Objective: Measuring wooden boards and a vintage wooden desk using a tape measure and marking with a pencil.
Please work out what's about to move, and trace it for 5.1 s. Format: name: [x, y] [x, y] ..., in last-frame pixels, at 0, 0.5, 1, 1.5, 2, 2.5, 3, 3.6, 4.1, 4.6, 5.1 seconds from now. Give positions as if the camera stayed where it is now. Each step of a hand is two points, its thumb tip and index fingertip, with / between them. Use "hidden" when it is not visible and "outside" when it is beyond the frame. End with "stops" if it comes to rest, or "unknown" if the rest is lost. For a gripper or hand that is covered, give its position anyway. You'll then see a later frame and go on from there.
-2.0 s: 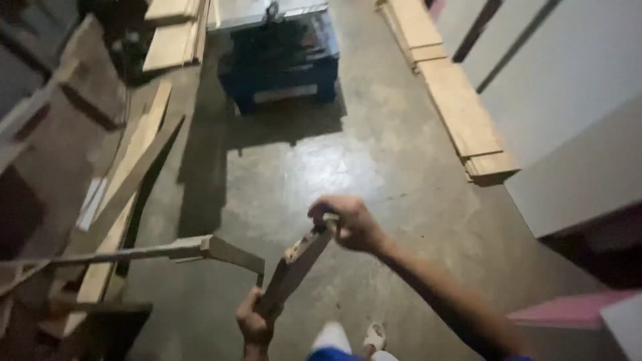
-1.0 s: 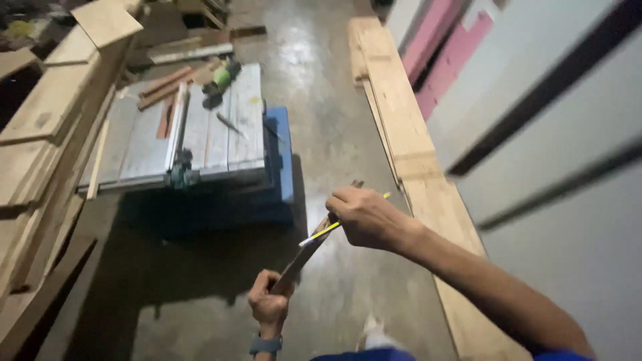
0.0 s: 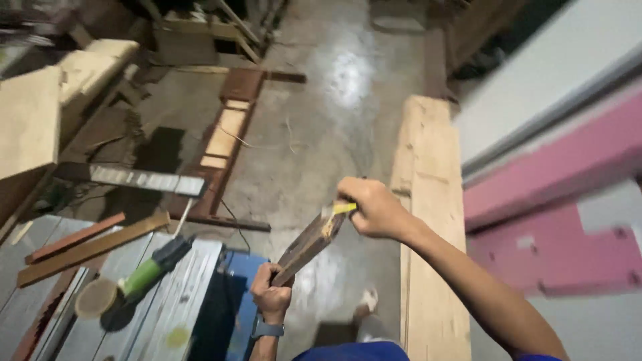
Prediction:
dark wooden cabinet door panel: [309, 244] [312, 88] outside outside outside outside outside outside outside stops
yellow pencil: [342, 209] [337, 33] outside outside outside outside outside hidden hidden outside outside
left hand: [279, 279]/[281, 279] [299, 132]/[300, 133] [335, 32]/[329, 31] outside outside outside outside outside outside stops
right hand: [360, 210]/[344, 205] [332, 43]/[323, 36] outside outside outside outside outside outside outside outside outside

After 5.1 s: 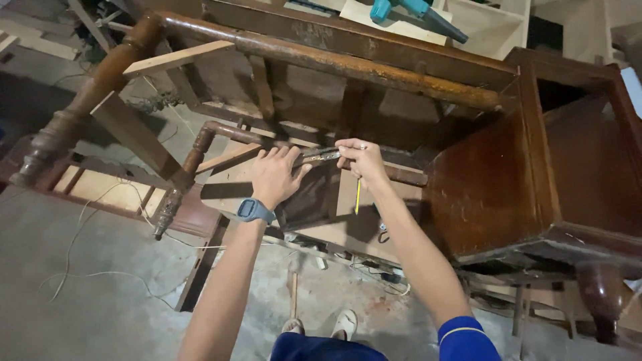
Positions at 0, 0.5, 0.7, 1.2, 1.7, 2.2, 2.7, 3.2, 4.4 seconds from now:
yellow pencil: [358, 191] [354, 193] [355, 193] [356, 193] [348, 189] [365, 184] [358, 187] [346, 184] [350, 159]
left hand: [310, 167]/[297, 158] [315, 172]/[300, 161] [315, 173]/[302, 161] [325, 160]/[310, 161] [321, 157]/[315, 156] [327, 155]/[313, 149] [327, 159]/[314, 157] [326, 157]/[308, 163] [310, 158]/[309, 166]
right hand: [340, 149]/[337, 142] [343, 148]/[338, 146] [341, 153]/[337, 149] [341, 153]/[336, 149] [342, 147]/[335, 145] [346, 151]/[349, 146] [344, 155]/[343, 146] [341, 155]/[341, 145] [327, 165]/[323, 151]

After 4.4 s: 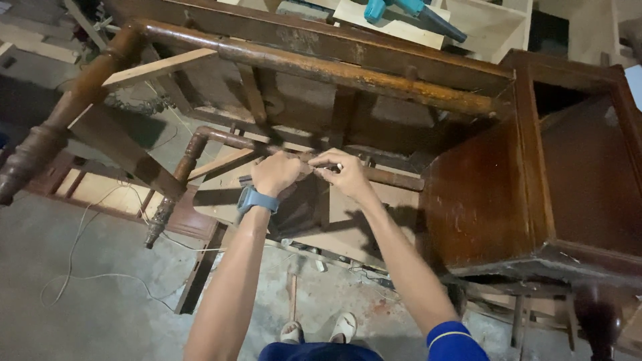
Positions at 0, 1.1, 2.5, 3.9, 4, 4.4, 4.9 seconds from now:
yellow pencil: [339, 167] [343, 179] [356, 207] [362, 205] [360, 205] [366, 211] [363, 205]
oblong metal latch plate: [313, 166] [311, 176] [321, 177] [328, 173] stops
left hand: [296, 169]/[297, 175] [303, 190]/[303, 170] [307, 186]/[305, 190] stops
right hand: [316, 174]/[311, 160] [315, 183]/[318, 178] [331, 173]/[331, 179] [335, 169]/[330, 165] [334, 168]/[330, 164] [334, 175]/[334, 168] [332, 179]/[329, 171]

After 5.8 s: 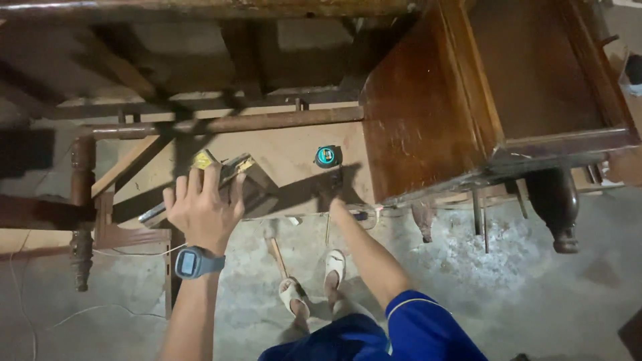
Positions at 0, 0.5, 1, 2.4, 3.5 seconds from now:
yellow pencil: [328, 226] hidden hidden [304, 182] [312, 166]
oblong metal latch plate: [286, 166] [302, 171] stops
small square metal catch: hidden hidden hidden [287, 146] [258, 153]
left hand: [242, 172]/[218, 170] [240, 174]/[217, 172] [236, 176]/[213, 173] [239, 176]/[218, 173] [214, 190]/[239, 166]
right hand: [317, 182]/[330, 187] [337, 174]/[342, 175] [346, 170]/[340, 176] [288, 144]/[288, 150] [253, 152]/[251, 151]

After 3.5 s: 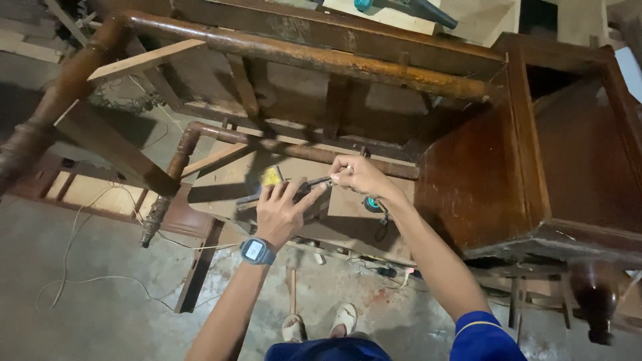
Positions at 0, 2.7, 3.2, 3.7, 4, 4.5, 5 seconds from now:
dark wooden cabinet door panel: [291, 201] hidden outside outside outside outside outside
yellow pencil: [377, 203] hidden [464, 311] outside outside outside outside
small square metal catch: [332, 180] [383, 221] stops
right hand: [333, 177]/[332, 176] [364, 190]/[375, 175] [467, 299]/[505, 288] outside outside outside outside

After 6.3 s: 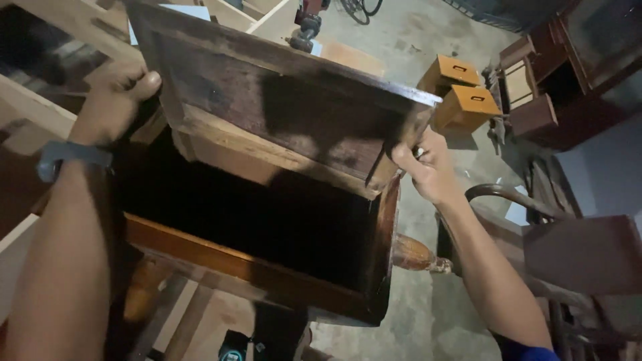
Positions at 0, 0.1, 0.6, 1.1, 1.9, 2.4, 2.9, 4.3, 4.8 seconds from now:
dark wooden cabinet door panel: [281, 105] [280, 105] [279, 109] [275, 107] [272, 105] [276, 108] [272, 105] [348, 106] [288, 132]
yellow pencil: [419, 152] [419, 154] [418, 155] [413, 165] [414, 165] [414, 169] [410, 169] [412, 114] [373, 149]
left hand: [159, 74]/[147, 97] [159, 73]/[146, 98] [162, 74]/[149, 95] [161, 76]/[143, 95] [151, 79]/[150, 89] [156, 78]/[155, 87] [150, 82]/[159, 68] [401, 169]/[369, 169] [365, 176]/[349, 206]
right hand: [394, 144]/[392, 151] [393, 147]/[391, 155] [390, 148]/[402, 162] [388, 155]/[410, 170] [391, 155]/[397, 164] [392, 154]/[392, 157] [387, 158]/[392, 165] [395, 175]/[364, 92] [365, 154]/[335, 142]

